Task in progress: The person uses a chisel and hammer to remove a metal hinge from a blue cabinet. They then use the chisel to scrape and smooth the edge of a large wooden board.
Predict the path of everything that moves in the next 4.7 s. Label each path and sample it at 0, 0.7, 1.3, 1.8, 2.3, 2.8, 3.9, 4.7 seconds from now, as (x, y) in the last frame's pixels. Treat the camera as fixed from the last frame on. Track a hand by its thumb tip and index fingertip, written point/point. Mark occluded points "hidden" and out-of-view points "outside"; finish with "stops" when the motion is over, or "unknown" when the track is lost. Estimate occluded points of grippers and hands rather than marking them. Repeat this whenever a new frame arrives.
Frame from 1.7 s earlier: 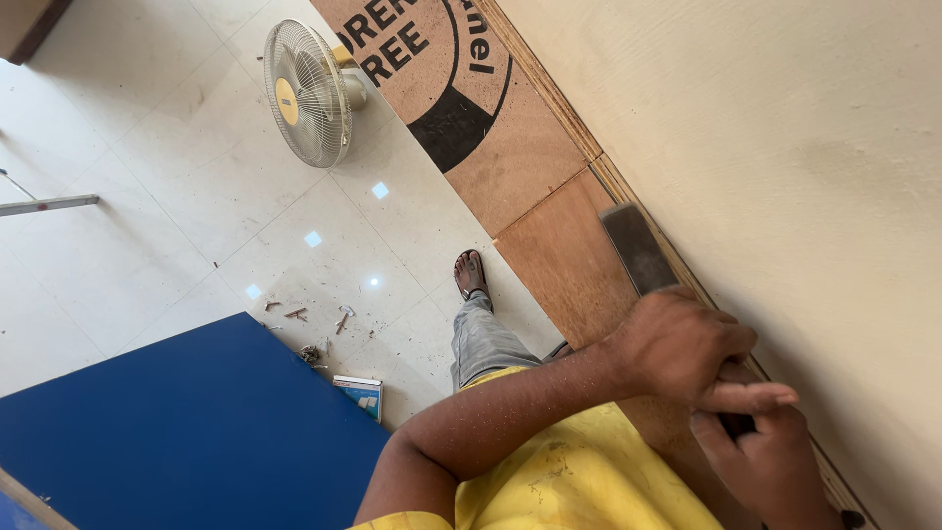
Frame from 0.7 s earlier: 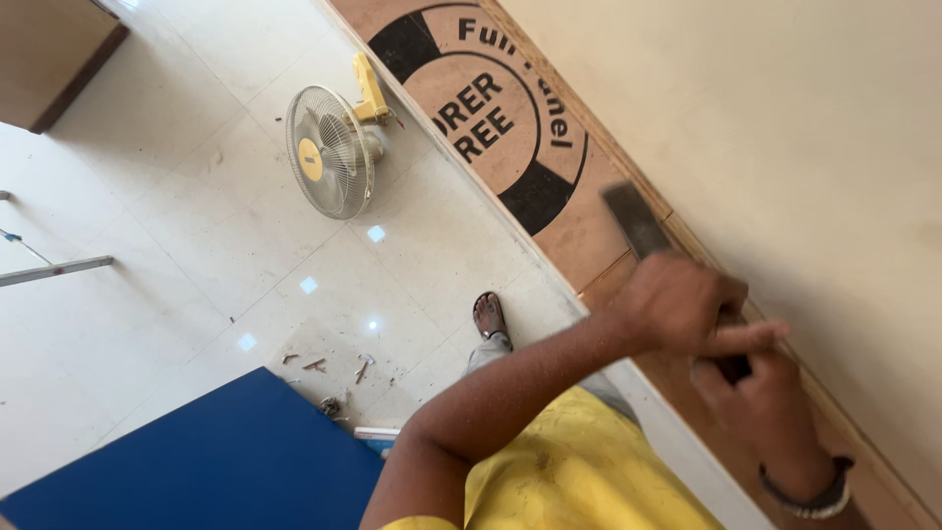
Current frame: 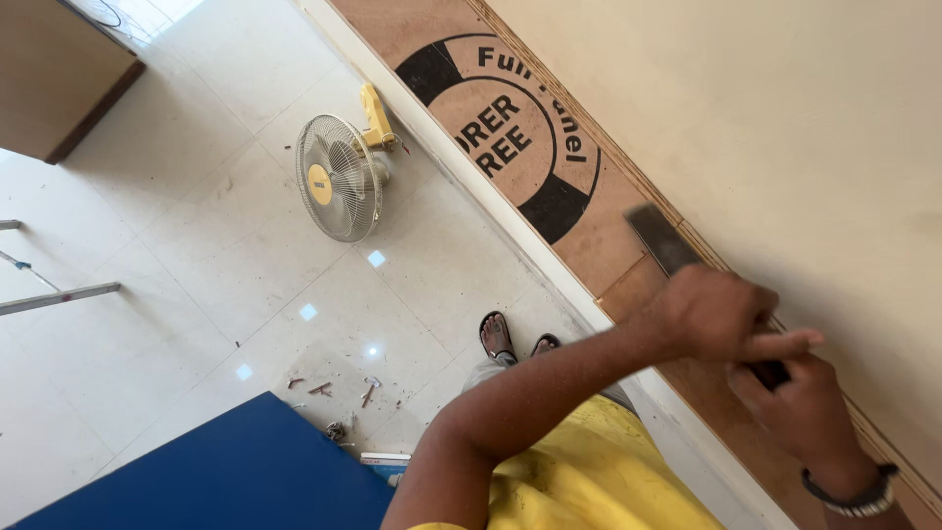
wide chisel with black and red handle: (702, 294) (722, 304) (660, 246) (683, 259) (679, 256) (599, 189) (664, 266) (620, 212)
left hand: (810, 332)/(735, 320) (825, 368)/(741, 347) (763, 283)/(691, 276) (782, 289)/(703, 282) (767, 296)/(691, 288) (687, 225)/(628, 225) (744, 303)/(683, 289) (699, 237)/(637, 237)
right hand: (728, 356)/(744, 334) (746, 378)/(755, 366) (690, 324)/(700, 318) (712, 335)/(724, 323) (709, 343)/(715, 338) (634, 271)/(642, 260) (691, 350)/(700, 334) (644, 280)/(653, 270)

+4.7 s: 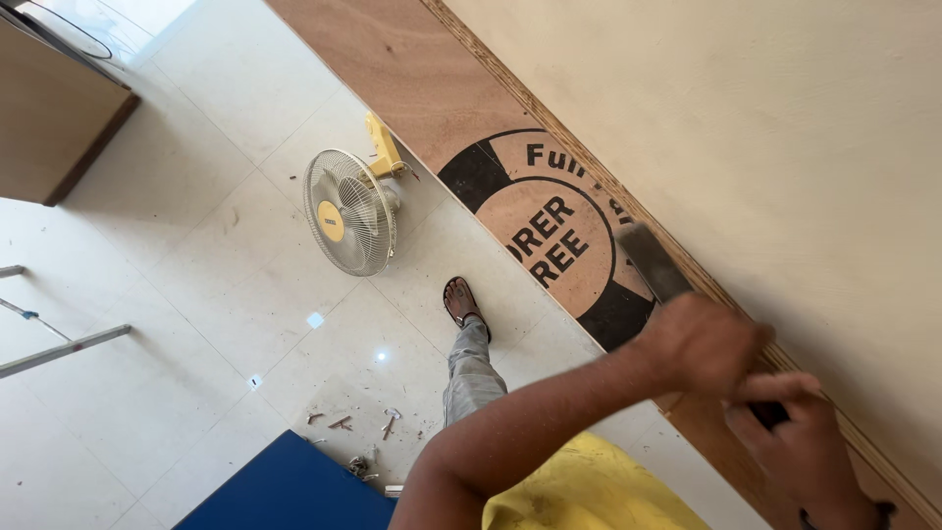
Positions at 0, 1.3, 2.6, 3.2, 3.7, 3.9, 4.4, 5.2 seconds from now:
wide chisel with black and red handle: (696, 322) (569, 238) (473, 83) (487, 69) (490, 115) (527, 169) (661, 311) (629, 351)
left hand: (805, 386)/(719, 357) (567, 259)/(555, 232) outside outside outside outside (552, 256)/(577, 195) (564, 263)/(561, 171)
right hand: (722, 396)/(731, 385) (587, 314)/(596, 262) (506, 151)/(508, 106) (506, 110)/(510, 71) (514, 172)/(521, 126) (555, 229)/(562, 190) (682, 394)/(696, 346) (627, 428)/(643, 383)

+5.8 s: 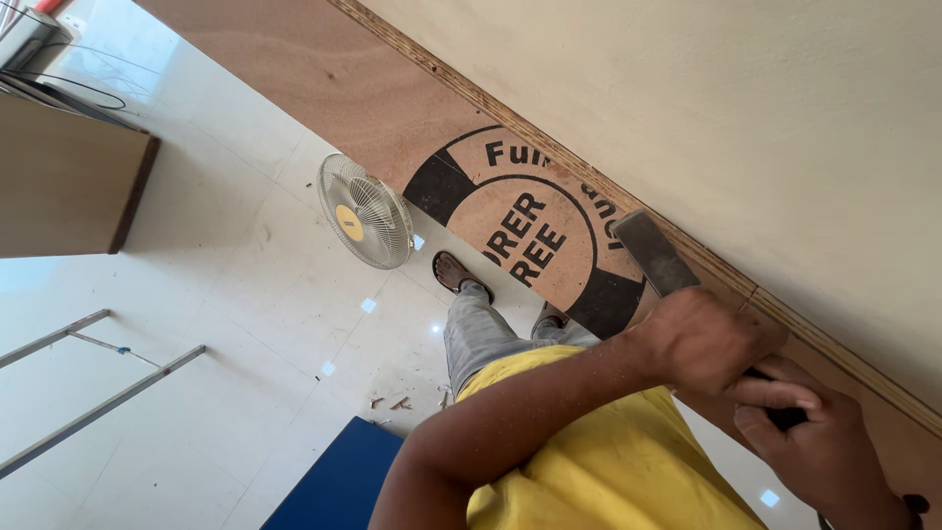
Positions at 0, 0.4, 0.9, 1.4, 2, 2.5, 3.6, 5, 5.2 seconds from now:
wide chisel with black and red handle: (704, 318) (697, 306) (644, 250) (696, 275) (661, 281) (580, 209) (542, 178) (512, 183) (513, 175)
left hand: (812, 406)/(744, 350) (813, 396)/(739, 345) (763, 326)/(692, 292) (813, 359)/(731, 318) (771, 339)/(696, 304) (686, 253)/(630, 238) (623, 218)/(575, 216) (560, 205)/(529, 214) (566, 217)/(529, 218)
right hand: (749, 403)/(757, 358) (749, 395)/(753, 352) (703, 343)/(706, 317) (747, 370)/(751, 340) (703, 351)/(709, 330) (639, 281)/(643, 265) (588, 251)/(587, 225) (560, 247)/(561, 224) (565, 256)/(571, 248)

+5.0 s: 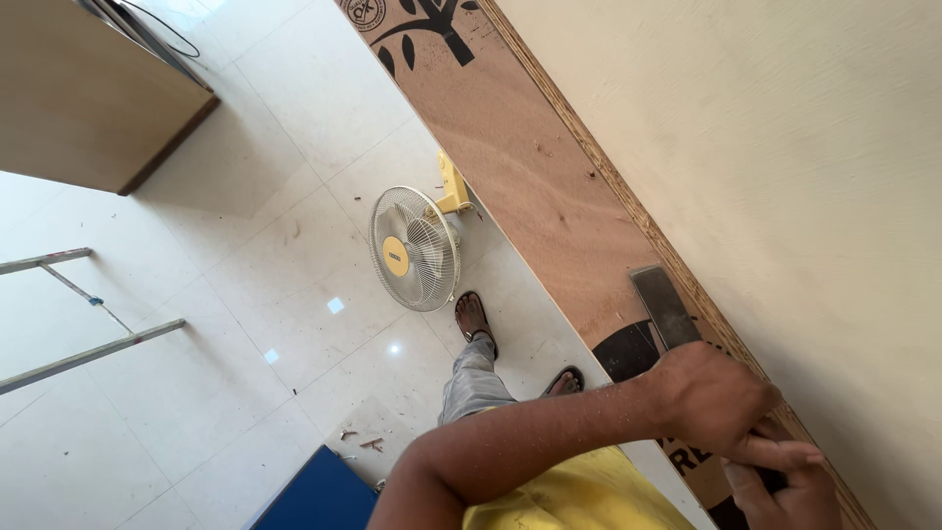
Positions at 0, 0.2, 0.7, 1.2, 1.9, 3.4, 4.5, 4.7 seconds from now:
wide chisel with black and red handle: (702, 374) (696, 360) (685, 340) (667, 324) (673, 348) (663, 335) (579, 154) (607, 210)
left hand: (808, 465)/(724, 420) (792, 463)/(711, 415) (771, 433)/(693, 390) (735, 431)/(672, 382) (749, 426)/(688, 378) (746, 424)/(680, 374) (662, 200)/(611, 199) (688, 262)/(631, 251)
right hand: (727, 450)/(728, 424) (720, 452)/(722, 442) (701, 426)/(704, 421) (666, 411)/(668, 416) (671, 406)/(672, 403) (674, 407)/(672, 404) (594, 232)/(606, 237) (625, 283)/(628, 285)

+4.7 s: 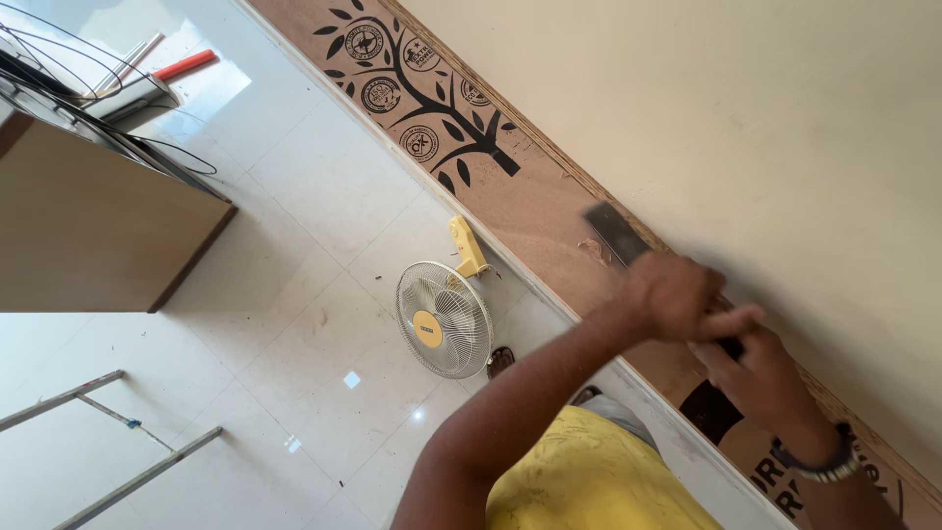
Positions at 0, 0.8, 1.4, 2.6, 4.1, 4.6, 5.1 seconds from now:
wide chisel with black and red handle: (664, 281) (696, 315) (723, 343) (701, 320) (633, 255) (579, 203) (599, 225)
left hand: (758, 321)/(694, 313) (803, 358)/(731, 341) (838, 396)/(756, 370) (796, 360)/(728, 339) (714, 275)/(668, 280) (655, 209)/(616, 225) (675, 235)/(635, 247)
right hand: (697, 343)/(699, 344) (724, 377)/(728, 372) (761, 417)/(765, 403) (725, 376)/(722, 356) (673, 322)/(673, 302) (617, 268)/(618, 252) (631, 290)/(634, 285)

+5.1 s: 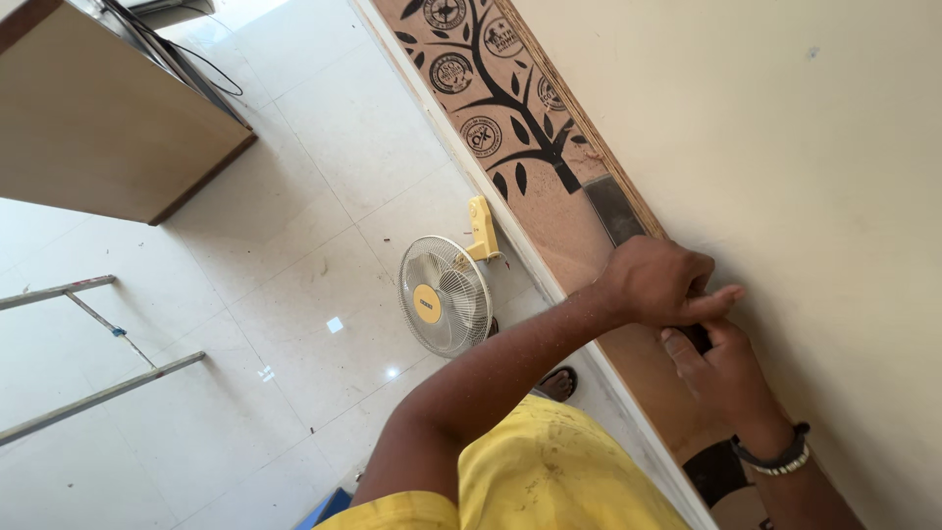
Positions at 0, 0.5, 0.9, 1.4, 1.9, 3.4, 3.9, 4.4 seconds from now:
wide chisel with black and red handle: (648, 265) (601, 227) (702, 411) (774, 529) outside (734, 460) (673, 361) (617, 290)
left hand: (732, 298)/(682, 297) (672, 249)/(639, 246) (644, 291)/(628, 231) (724, 428)/(731, 329) (653, 383)/(675, 303) (601, 358)/(636, 282) (579, 339)/(599, 290) (629, 336)/(657, 291)
right hand: (667, 338)/(669, 332) (622, 303)/(624, 280) (718, 489)/(728, 437) outside outside outside/(756, 511) (693, 438)/(704, 404) (624, 366)/(634, 340)

